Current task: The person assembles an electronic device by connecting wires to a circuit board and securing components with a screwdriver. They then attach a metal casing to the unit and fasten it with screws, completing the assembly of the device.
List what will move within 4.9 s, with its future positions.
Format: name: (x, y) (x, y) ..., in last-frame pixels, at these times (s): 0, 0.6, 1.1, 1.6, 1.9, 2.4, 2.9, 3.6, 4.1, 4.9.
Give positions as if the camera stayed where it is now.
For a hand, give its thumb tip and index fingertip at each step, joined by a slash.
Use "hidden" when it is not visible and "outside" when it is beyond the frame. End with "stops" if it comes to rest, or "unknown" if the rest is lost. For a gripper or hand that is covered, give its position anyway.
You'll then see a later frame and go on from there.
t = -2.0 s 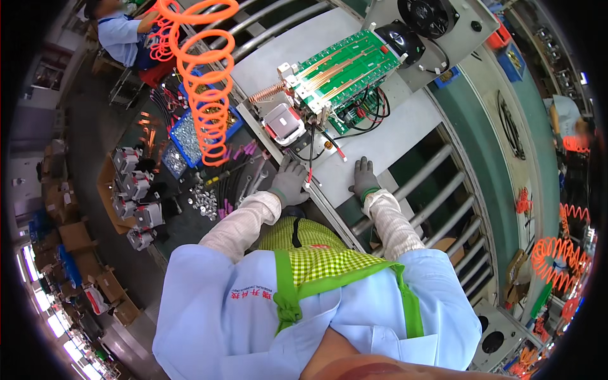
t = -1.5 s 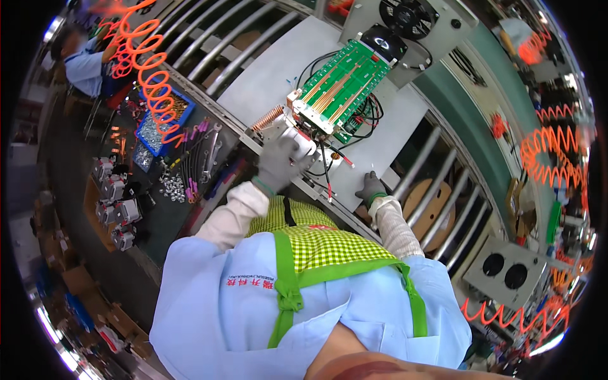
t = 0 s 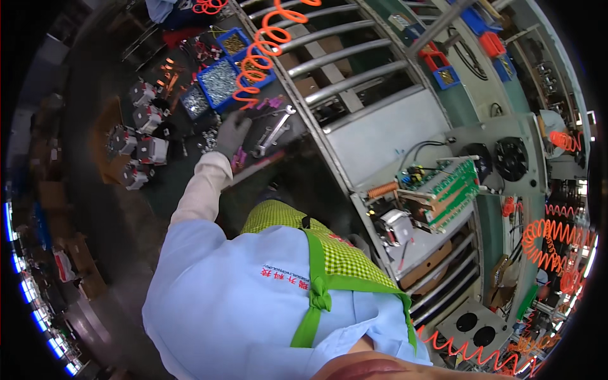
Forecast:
black cable with purple ends: hidden hidden hidden hidden hidden hidden hidden (394, 201) (392, 298) (392, 300)
left hand: (248, 122)/(243, 111) (228, 84)/(231, 80) (186, 92)/(188, 90) (203, 119)/(199, 117) (190, 106)/(192, 109) (257, 146)/(251, 146) (255, 150)/(247, 147) (348, 233)/(341, 234) (407, 302)/(405, 296) (424, 283)/(414, 282)
right hand: (343, 239)/(345, 241) (296, 149)/(303, 148) (300, 104)/(298, 102) (262, 85)/(257, 80) (261, 71)/(264, 71) (297, 127)/(294, 128) (294, 220)/(294, 216) (364, 260)/(377, 247) (378, 294)/(379, 290) (378, 312)/(376, 309)

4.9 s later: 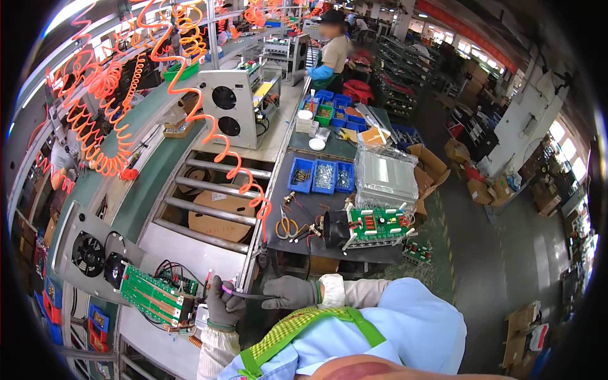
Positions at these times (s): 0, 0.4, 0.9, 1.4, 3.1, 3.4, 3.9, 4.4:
black cable with purple ends: (249, 296) (252, 243) (246, 243) (255, 258) (236, 285) (215, 288) (216, 284) (210, 291)
left hand: (214, 276)/(220, 294) (228, 249)/(231, 241) (240, 231)/(254, 240) (206, 250)/(229, 256) (216, 290)/(226, 290) (194, 289)/(203, 290) (196, 290)/(204, 292) (211, 293)/(207, 291)
right hand: (266, 307)/(268, 298) (269, 256)/(271, 259) (276, 255)/(275, 252) (282, 260)/(280, 255) (211, 272)/(204, 273) (192, 288)/(184, 287) (175, 303)/(169, 304) (181, 308)/(177, 308)

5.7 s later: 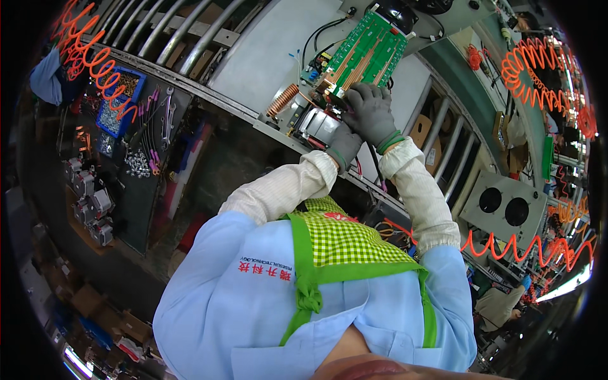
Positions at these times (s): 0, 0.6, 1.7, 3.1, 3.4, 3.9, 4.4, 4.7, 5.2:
black cable with purple ends: (371, 152) (356, 119) hidden hidden hidden hidden hidden hidden hidden
left hand: (367, 131)/(363, 121) (329, 97)/(326, 94) (288, 99)/(286, 95) (326, 106)/(325, 102) (339, 103)/(340, 100) (316, 97)/(323, 93) (281, 86)/(274, 91) (263, 81)/(258, 79) (290, 79)/(286, 86)
right hand: (350, 113)/(349, 95) (350, 106)/(348, 95) (351, 106)/(348, 96) (350, 105)/(350, 95) (348, 105)/(349, 93) (339, 105)/(341, 96) (322, 95)/(328, 88) stops

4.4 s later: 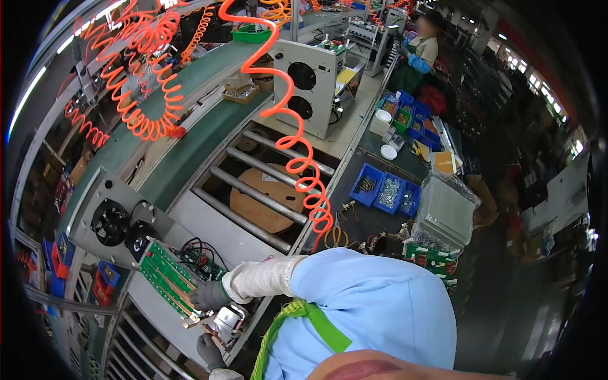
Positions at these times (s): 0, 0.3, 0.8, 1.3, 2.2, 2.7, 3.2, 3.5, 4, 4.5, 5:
left hand: (205, 335)/(211, 339) (204, 343)/(204, 344) (198, 332)/(204, 334) (207, 330)/(212, 337) (208, 307)/(209, 300) (209, 308)/(208, 301) (212, 305)/(211, 299) (212, 306)/(210, 298) (209, 304)/(207, 296) stops
right hand: (208, 312)/(202, 307) (206, 310)/(202, 308) (207, 311)/(203, 308) (210, 309)/(204, 306) (211, 297)/(203, 300) stops

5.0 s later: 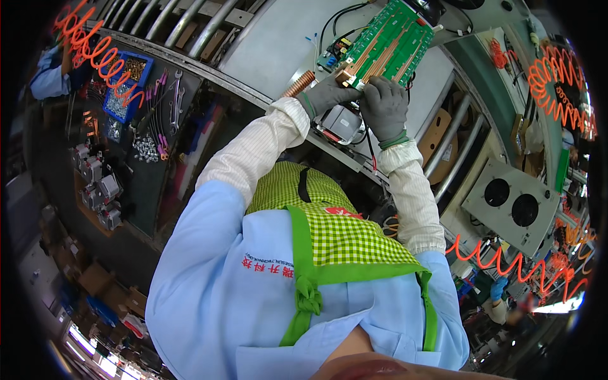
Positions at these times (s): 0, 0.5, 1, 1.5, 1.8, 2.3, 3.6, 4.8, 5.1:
left hand: (360, 93)/(364, 84) (338, 96)/(338, 82) (320, 97)/(325, 86) (342, 91)/(345, 90) (359, 89)/(359, 88) (362, 92)/(363, 83) (343, 89)/(346, 88) (361, 89)/(361, 81) (361, 92)/(365, 89)

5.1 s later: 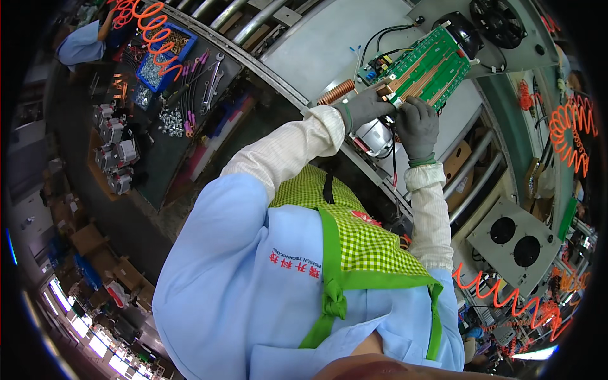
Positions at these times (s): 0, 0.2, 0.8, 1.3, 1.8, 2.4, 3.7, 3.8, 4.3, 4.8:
black cable with purple ends: hidden hidden (396, 141) (396, 141) (396, 141) (396, 141) (396, 141) (396, 141) (396, 141) (388, 157)
pneumatic screwdriver with orange coiled hose: hidden hidden hidden (391, 210) (386, 205) (486, 259) (472, 153) (475, 144) (468, 126) (481, 109)
left hand: (396, 109)/(399, 106) (397, 103)/(399, 106) (396, 100)/(389, 97) (361, 90)/(369, 89) (374, 77)/(376, 88) (381, 85)/(383, 93) (387, 96)/(387, 105) (387, 95)/(389, 104) (391, 94)/(392, 105) (392, 114)/(394, 116)
right hand: (401, 112)/(405, 105) (400, 111)/(405, 105) (366, 205)/(373, 197) (372, 248)/(376, 248) (374, 192)/(379, 190) (476, 240)/(515, 231) (450, 125)/(471, 111) (451, 122)/(471, 105) (427, 103)/(445, 92) (447, 93)/(464, 84)

